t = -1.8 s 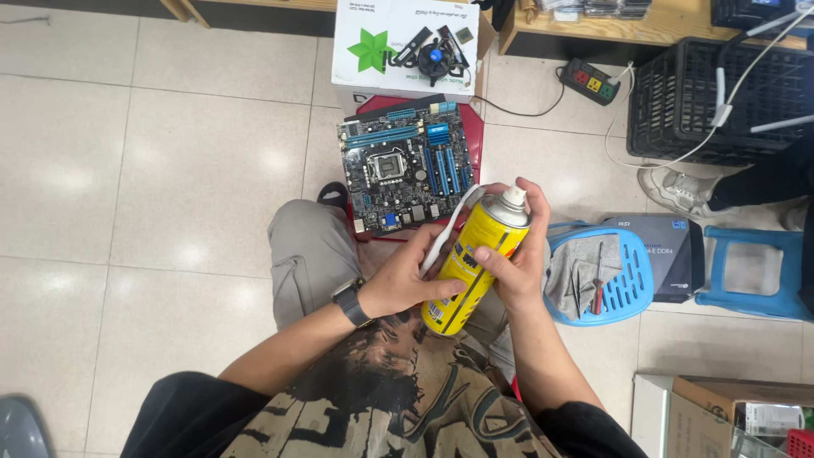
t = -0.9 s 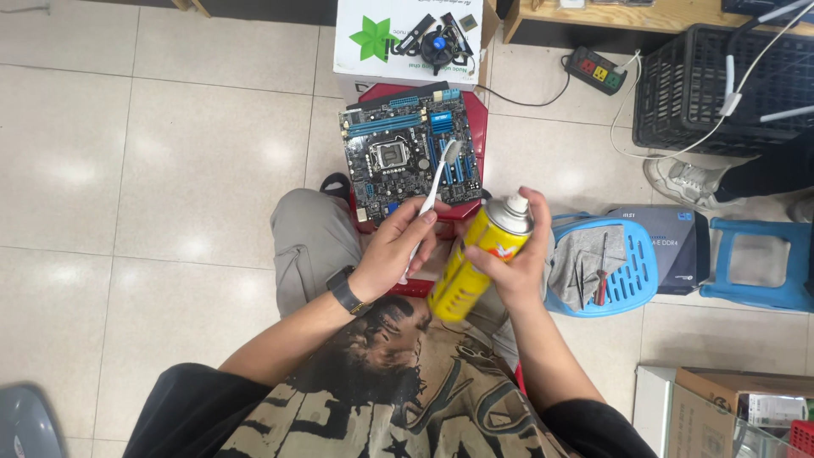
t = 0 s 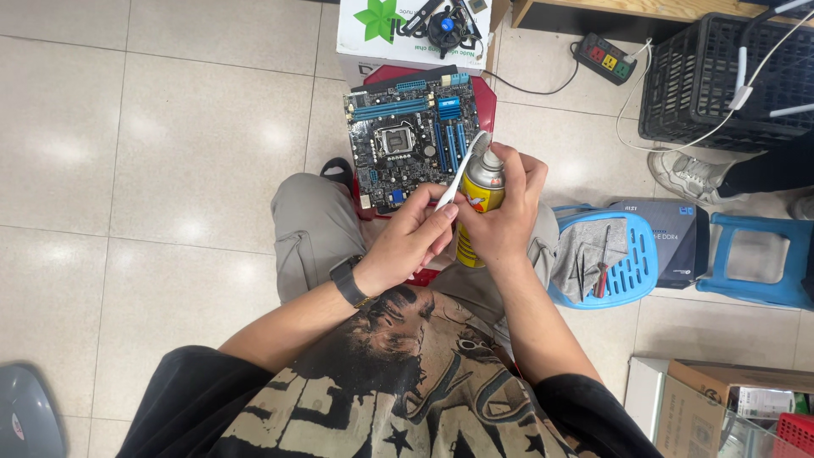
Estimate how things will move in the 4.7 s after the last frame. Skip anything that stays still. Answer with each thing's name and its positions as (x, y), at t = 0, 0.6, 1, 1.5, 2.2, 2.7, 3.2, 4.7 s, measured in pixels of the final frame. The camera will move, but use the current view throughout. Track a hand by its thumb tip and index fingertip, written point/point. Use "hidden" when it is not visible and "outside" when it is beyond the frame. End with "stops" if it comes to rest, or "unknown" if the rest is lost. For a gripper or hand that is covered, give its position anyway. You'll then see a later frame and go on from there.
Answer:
yellow spray can: (480, 204) (706, 247) (655, 284) (649, 289) stops
white toothbrush: (455, 182) (382, 165) (405, 170) (408, 167) (441, 150) (429, 150) (420, 156) (410, 182)
black and blue motherboard: (413, 141) (413, 141) (413, 141) (413, 141) (413, 141) (418, 141) (418, 141) (434, 142)
left hand: (449, 210)/(462, 199) (387, 170)/(392, 177) (400, 185)/(407, 191) (410, 192)/(404, 185) (423, 177)/(399, 154) (408, 177)/(384, 128) (411, 176)/(384, 135) (407, 185)/(376, 136)
right hand: (447, 187)/(499, 145) (704, 230)/(803, 258) (653, 271)/(711, 290) (693, 306)/(709, 326) (448, 189)/(452, 156) (443, 181)/(443, 162) (436, 182)/(434, 162) (421, 219)/(418, 198)

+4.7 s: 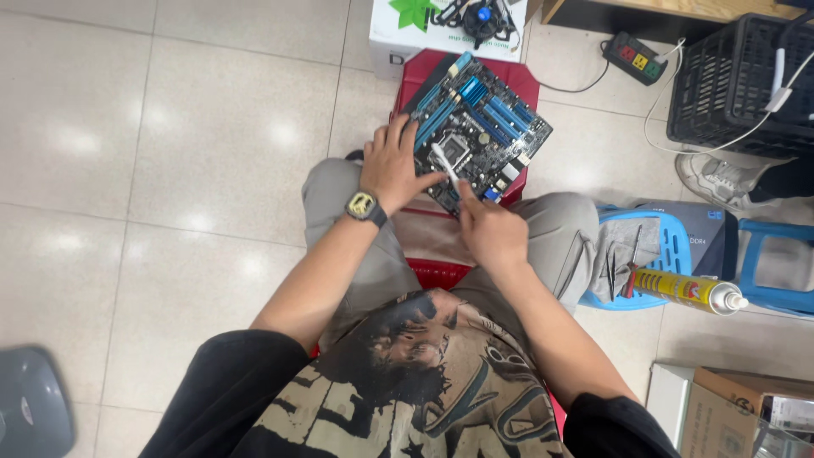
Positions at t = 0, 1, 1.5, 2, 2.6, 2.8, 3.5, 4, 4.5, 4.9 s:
white toothbrush: (450, 172) (472, 164) (480, 166) (482, 168) (465, 173) (467, 175) (460, 180) (465, 184) (477, 184) (470, 186)
black and blue motherboard: (472, 134) (467, 143) (464, 141) (464, 141) (464, 141) (459, 149) (455, 152) (459, 146) (460, 155) (459, 158)
left hand: (445, 176)/(415, 125) (448, 174)/(414, 129) (503, 163)/(519, 156) (455, 390)/(452, 386) (666, 336)/(648, 278) (452, 173)/(432, 117) (407, 190)/(413, 150) (415, 196)/(423, 149) (420, 212)/(439, 172) (420, 209)/(439, 173)
right hand: (460, 210)/(457, 189) (487, 200)/(481, 178) (485, 224)/(493, 179) (493, 205)/(491, 180) (483, 211)/(480, 184) (480, 209)/(473, 189) (476, 216)/(468, 193) (479, 227)/(472, 200) stops

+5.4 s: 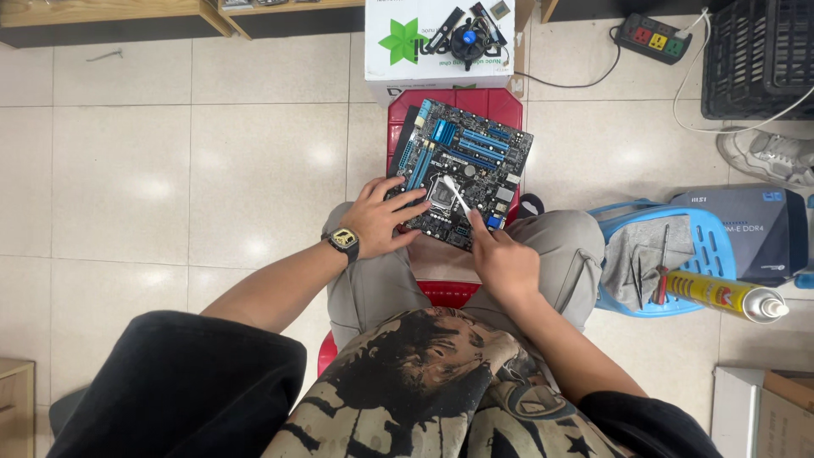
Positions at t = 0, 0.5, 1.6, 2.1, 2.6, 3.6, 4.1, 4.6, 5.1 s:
white toothbrush: (462, 202) (453, 205) (465, 212) (457, 208) (436, 200) (439, 215) (439, 225) stops
left hand: (418, 232)/(429, 205) (417, 229)/(429, 205) (413, 224)/(427, 205) (412, 223)/(426, 205) (411, 222)/(425, 205) (412, 223)/(414, 190) stops
right hand: (477, 242)/(470, 216) (471, 243)/(462, 217) (466, 259)/(468, 235) (459, 248)/(462, 224) (441, 242)/(442, 217) (447, 253)/(445, 229) (446, 265)/(445, 240) (449, 261)/(448, 233) (452, 262)/(451, 240)

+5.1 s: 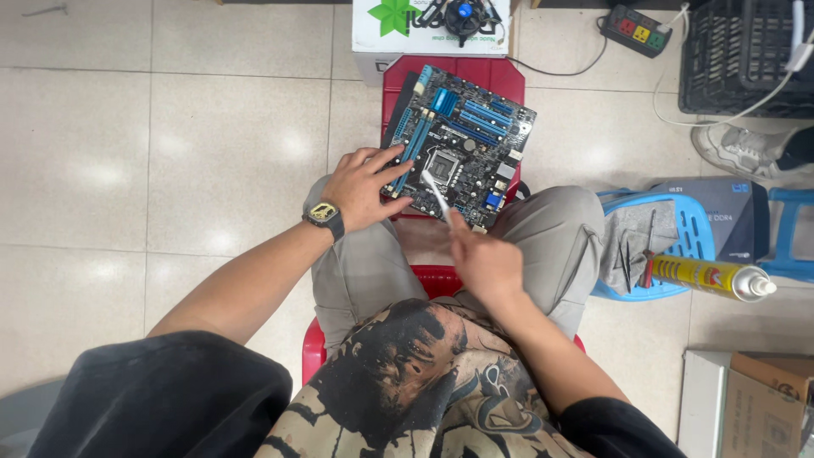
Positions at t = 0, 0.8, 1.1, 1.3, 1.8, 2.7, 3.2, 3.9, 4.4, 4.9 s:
white toothbrush: (440, 200) (487, 144) (498, 124) (501, 135) (493, 130) (511, 123) (497, 122) (522, 126) (527, 130) (518, 121)
right hand: (452, 239)/(451, 217) (500, 196)/(499, 180) (533, 142)/(523, 127) (535, 157)/(525, 143) (524, 155)/(513, 141) (540, 144)/(531, 128) (527, 144)/(518, 128) (544, 142)/(540, 128) (550, 142)/(550, 133) (540, 140)/(540, 126)

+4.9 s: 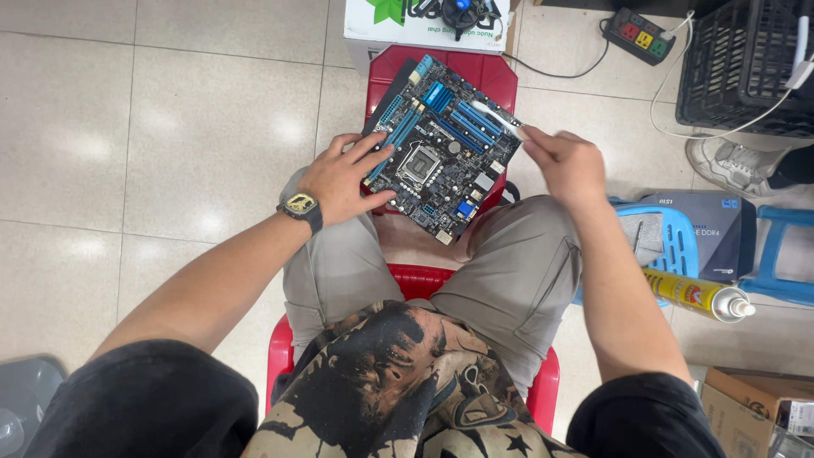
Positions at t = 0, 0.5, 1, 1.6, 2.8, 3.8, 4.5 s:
white toothbrush: (505, 123) (509, 136) (545, 153) (533, 136) (439, 103) (398, 118) (383, 139)
left hand: (391, 196)/(392, 150) (389, 197)/(394, 151) (389, 196)/(395, 150) (389, 195)/(393, 151) (387, 195)/(391, 151) (388, 198)/(376, 164) (361, 184)/(366, 127)
right hand: (526, 145)/(528, 130) (532, 163)/(529, 146) (567, 173)/(567, 155) (553, 151)/(552, 137) (454, 129)/(451, 114) (375, 135)/(401, 113) (361, 181)/(379, 155)

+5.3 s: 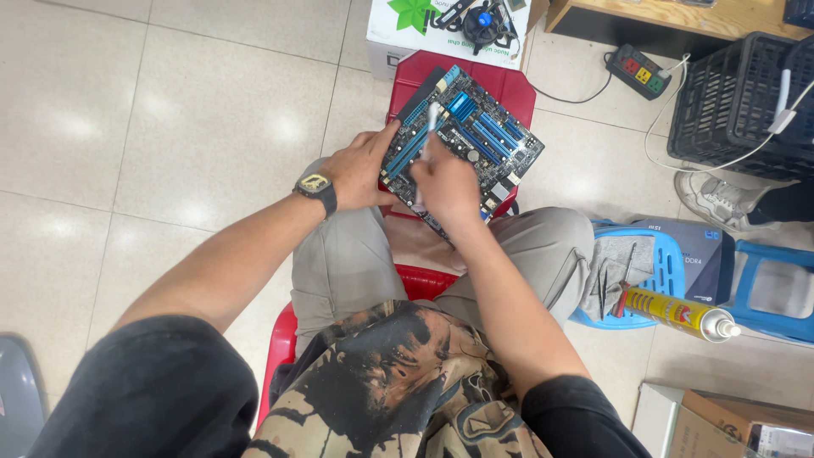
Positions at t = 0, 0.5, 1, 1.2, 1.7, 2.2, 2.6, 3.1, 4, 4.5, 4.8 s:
white toothbrush: (429, 134) (393, 227) (541, 214) (553, 215) (569, 214) (487, 212) (506, 209) (497, 210) (507, 211) (500, 209) (551, 172)
black and blue motherboard: (460, 150) (458, 151) (462, 155) (472, 160) (471, 157) (450, 135) stops
left hand: (395, 204)/(397, 124) (393, 196)/(396, 119) (441, 258)/(429, 193) (462, 260)/(457, 204) (444, 217)/(435, 160) (449, 199)/(417, 150) (449, 200)/(418, 148) (448, 200)/(418, 148) (448, 201)/(417, 147) (445, 197)/(419, 146) (437, 194)/(419, 141)
right hand: (415, 170)/(429, 142) (383, 231)/(385, 199) (535, 225)/(551, 201) (548, 229)/(563, 204) (571, 239)/(577, 221) (474, 239)/(490, 222) (479, 240)/(497, 221) (484, 238)/(500, 222) (487, 245)/(502, 224) (496, 245)/(502, 231) (570, 192)/(565, 177)

